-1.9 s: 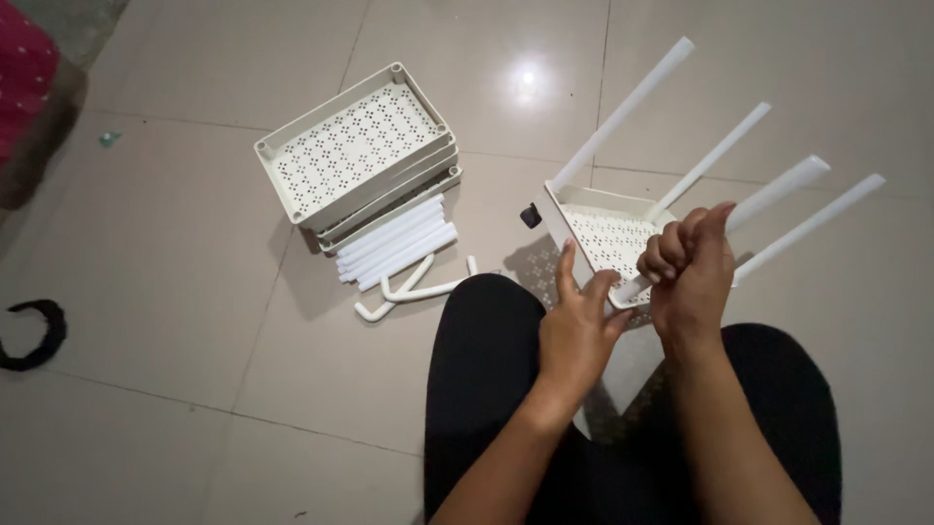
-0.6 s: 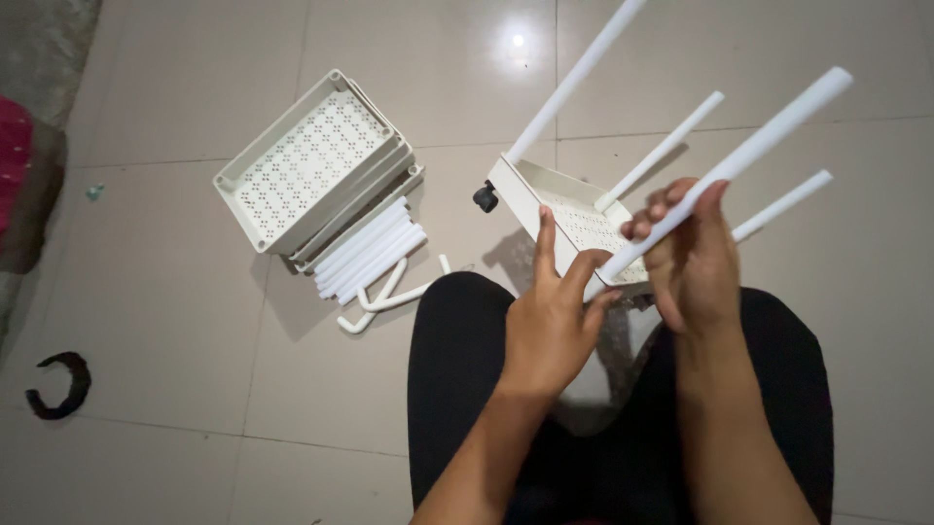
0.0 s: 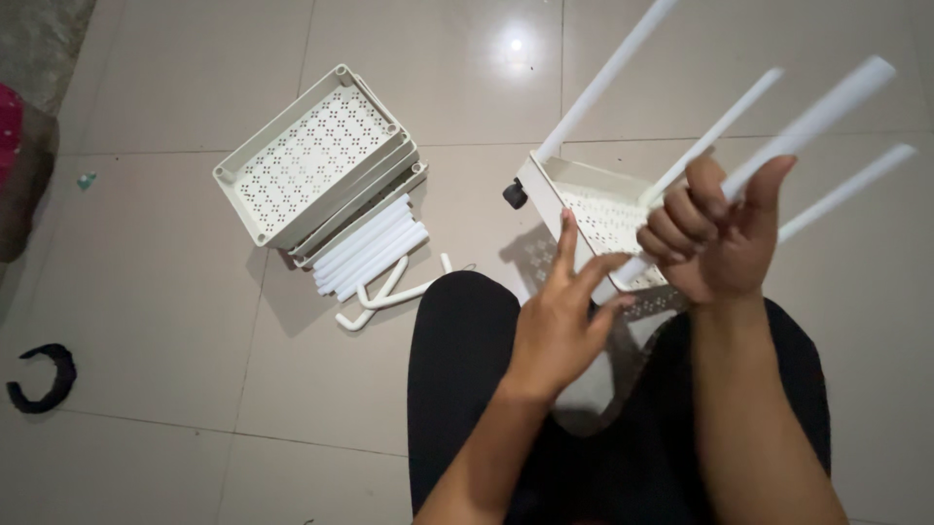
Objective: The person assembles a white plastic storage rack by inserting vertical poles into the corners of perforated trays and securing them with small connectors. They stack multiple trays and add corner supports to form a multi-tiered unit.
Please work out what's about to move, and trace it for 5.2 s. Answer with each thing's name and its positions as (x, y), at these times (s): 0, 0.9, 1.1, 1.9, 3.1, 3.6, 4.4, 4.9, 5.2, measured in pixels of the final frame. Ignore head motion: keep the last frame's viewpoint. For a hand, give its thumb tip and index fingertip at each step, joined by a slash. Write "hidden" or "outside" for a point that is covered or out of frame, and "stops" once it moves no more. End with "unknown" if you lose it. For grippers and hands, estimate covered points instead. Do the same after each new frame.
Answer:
white perforated tray with caster wheels: (598, 222) (611, 204) (614, 212) (601, 215) (606, 198) (663, 236) (661, 221) (651, 211) (638, 200)
white plastic pole: (752, 171) (796, 177) (800, 181) (781, 170) (745, 137) (636, 167) (607, 168) (621, 170) (653, 176)
white plastic pole: (606, 76) (622, 66) (644, 73) (665, 57) (591, 74) (578, 94) (557, 99) (540, 102) (554, 86)
left hand: (635, 303)/(624, 263) (644, 297)/(631, 243) (651, 309)/(628, 240) (643, 281)/(572, 219) (636, 278)/(613, 250) (608, 282)/(584, 254) (592, 269)/(583, 234) (622, 276)/(599, 254) (620, 280)/(600, 251)
right hand: (792, 159)/(720, 220) (820, 180)/(746, 246) (837, 184)/(760, 246) (826, 174)/(741, 226) (714, 144)/(691, 215) (617, 180)/(604, 202) (598, 201)/(584, 204) (637, 191)/(593, 209) (700, 166)/(637, 223)

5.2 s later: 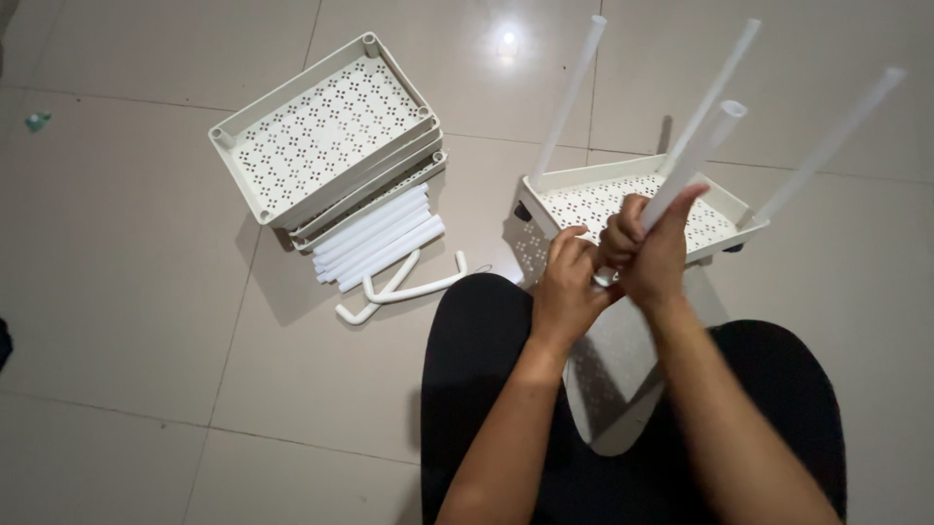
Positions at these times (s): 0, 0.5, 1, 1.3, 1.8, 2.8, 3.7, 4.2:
white perforated tray with caster wheels: (642, 213) (639, 219) (611, 230) (626, 218) (606, 244) (617, 243) (665, 264) (644, 251)
white plastic pole: (671, 190) (667, 197) (649, 119) (471, 229) (412, 246) (406, 228) stops
white plastic pole: (569, 98) (561, 104) (521, 133) (511, 150) (527, 188) (547, 191) (698, 203) (687, 188)
left hand: (621, 289)/(604, 260) (610, 285)/(599, 264) (612, 272)/(580, 262) (571, 262)/(555, 232) (528, 302)/(523, 305) (507, 269)/(481, 250) (623, 289)/(589, 246) (614, 272)/(585, 237)
right hand: (708, 184)/(643, 234) (675, 213)/(630, 241) (663, 144)/(631, 147) (505, 247)/(502, 232) (460, 245)/(440, 235) (530, 202)/(527, 191) (762, 196)/(679, 232) (717, 189)/(654, 203)

